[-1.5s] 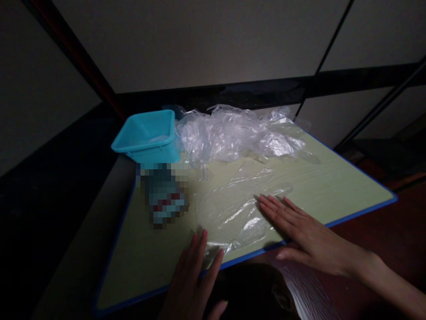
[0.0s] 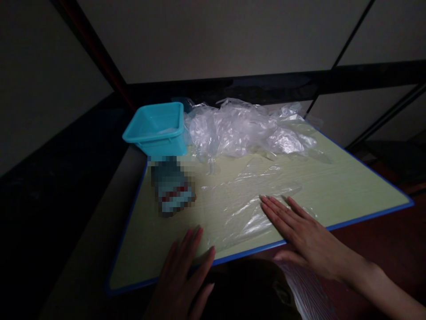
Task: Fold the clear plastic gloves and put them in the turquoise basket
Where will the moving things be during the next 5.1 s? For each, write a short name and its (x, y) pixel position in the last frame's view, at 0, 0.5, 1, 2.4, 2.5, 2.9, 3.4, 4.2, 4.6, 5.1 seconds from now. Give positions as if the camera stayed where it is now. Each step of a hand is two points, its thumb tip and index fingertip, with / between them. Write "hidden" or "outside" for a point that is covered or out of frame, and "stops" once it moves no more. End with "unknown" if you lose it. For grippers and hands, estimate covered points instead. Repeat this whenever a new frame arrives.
clear plastic glove: (248, 206) (248, 207) (256, 210) (257, 210) (258, 211) (257, 211) (256, 211) (256, 214) (258, 215) (260, 216)
left hand: (201, 276)/(217, 250) (197, 280)/(215, 254) (246, 214)/(251, 209) (242, 189)/(246, 167) (242, 189)/(247, 167) (244, 191)/(254, 172) (242, 189)/(250, 169) (237, 183)/(245, 175) (259, 204)/(262, 180) (262, 212)/(260, 185)
right hand: (272, 258)/(262, 208) (273, 257)/(264, 209) (258, 164)/(251, 160) (256, 168)/(256, 172) (256, 168)/(256, 172) (254, 168)/(254, 172) (258, 175)/(261, 179) (264, 182)/(269, 187) (266, 175)/(271, 180) (263, 184)/(268, 189)

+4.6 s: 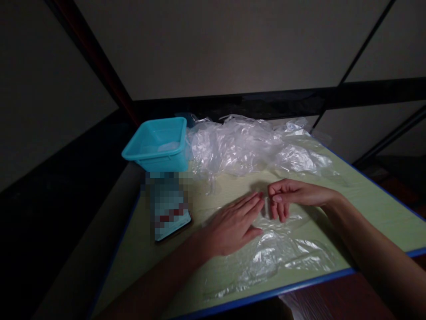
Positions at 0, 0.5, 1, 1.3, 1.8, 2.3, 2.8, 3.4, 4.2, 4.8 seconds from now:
left hand: (264, 232)/(268, 204) (268, 243)/(266, 208) (270, 242)/(267, 207) (271, 247)/(269, 208) unknown
right hand: (273, 201)/(278, 205) (269, 210)/(274, 215) (270, 213)/(278, 217) (273, 197)/(279, 204) (268, 207)/(277, 214) (268, 209)/(278, 214) (278, 183)/(286, 192) (275, 188)/(277, 197) (271, 196)/(275, 203) (259, 214)/(249, 200)

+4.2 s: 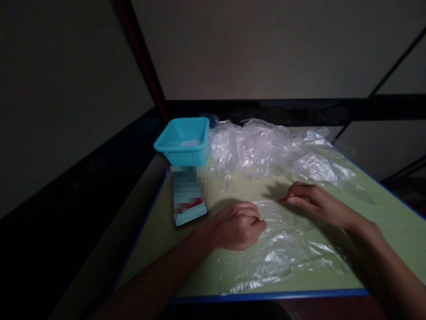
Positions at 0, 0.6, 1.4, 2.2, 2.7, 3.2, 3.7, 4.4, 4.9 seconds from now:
clear plastic glove: (280, 244) (270, 253) (276, 253) (273, 237) (273, 234) (275, 232) (274, 233) (279, 236) (283, 248)
left hand: (260, 228)/(258, 233) (266, 240)/(264, 246) (268, 266)/(282, 261) (241, 202)/(251, 194) (243, 204)/(252, 199) (256, 205)/(264, 208) (264, 206)/(265, 209) (252, 189)/(264, 201) (255, 199)/(270, 214)
right hand: (287, 201)/(290, 208) (274, 216)/(263, 202) (272, 212)/(260, 199) (282, 178)/(281, 188) (280, 180)/(276, 186) (285, 177)/(282, 187) (278, 201)/(278, 214) (304, 181)/(301, 204) (299, 204)/(295, 231)

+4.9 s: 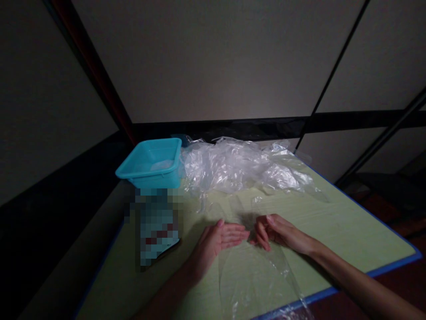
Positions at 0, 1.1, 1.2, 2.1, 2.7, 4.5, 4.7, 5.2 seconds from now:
clear plastic glove: (256, 267) (255, 271) (255, 271) (259, 280) (258, 280) (245, 233) (251, 230) (248, 222)
left hand: (225, 218)/(244, 231) (226, 219)/(248, 234) (227, 221)/(247, 234) (210, 208)/(239, 224) (223, 221)/(245, 235) (244, 256)/(252, 250) (243, 245)/(251, 241) (230, 218)/(241, 223)
right hand: (267, 216)/(267, 244) (266, 225)/(271, 252) (264, 230)/(271, 253) (302, 266)/(286, 254) outside/(278, 286) (280, 262)/(257, 254) (274, 242)/(253, 238) (266, 215)/(249, 210)

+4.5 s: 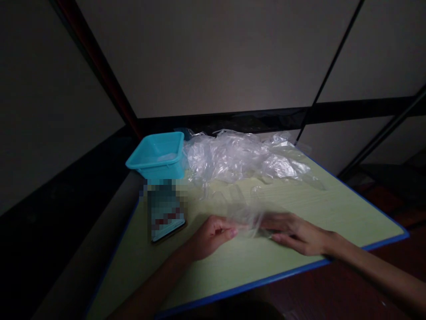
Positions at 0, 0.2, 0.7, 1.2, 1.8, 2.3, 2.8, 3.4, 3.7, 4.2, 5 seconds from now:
clear plastic glove: (244, 216) (249, 213) (246, 207) (243, 208) (242, 207) (241, 208) (241, 208) (241, 209) (242, 210) (239, 212) (239, 213)
left hand: (241, 234)/(249, 230) (240, 224)/(248, 223) (230, 203)/(240, 209) (229, 203)/(240, 208) (223, 211)/(221, 200) (221, 229)/(202, 200) (218, 229)/(201, 200) (216, 231)/(202, 201) (215, 234)/(208, 203) (236, 257)/(234, 224) (236, 270)/(231, 230)
right hand: (274, 240)/(254, 233) (269, 223)/(250, 220) (263, 200)/(248, 196) (264, 214)/(248, 190) (272, 204)/(270, 183) (272, 216)/(275, 190) (270, 217)/(273, 190) (273, 219)/(274, 192) (272, 219)/(273, 192) (264, 259)/(254, 218) (267, 277)/(257, 226)

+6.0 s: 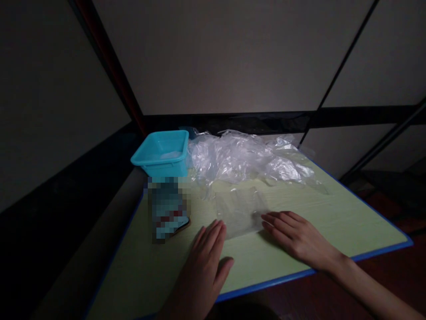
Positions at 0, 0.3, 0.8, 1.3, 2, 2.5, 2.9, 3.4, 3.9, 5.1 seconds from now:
clear plastic glove: (241, 212) (241, 211) (251, 220) (260, 251) (245, 229) (247, 231) (246, 231) (246, 233) (246, 232) (251, 225)
left hand: (227, 256)/(230, 225) (226, 250)/(231, 227) (225, 235)/(233, 238) (228, 212)/(229, 226) (246, 190)/(244, 185) (221, 208)/(224, 199) (208, 220)/(212, 215) (206, 223)/(211, 218) (209, 222)/(213, 218) (262, 239)/(235, 199)
right hand: (274, 232)/(261, 230) (278, 229)/(263, 226) (292, 232)/(272, 227) (288, 223)/(290, 228) (273, 228)/(279, 226) (279, 228)/(260, 198) (276, 233)/(247, 192) (277, 244)/(254, 196) (273, 245)/(251, 197) unknown

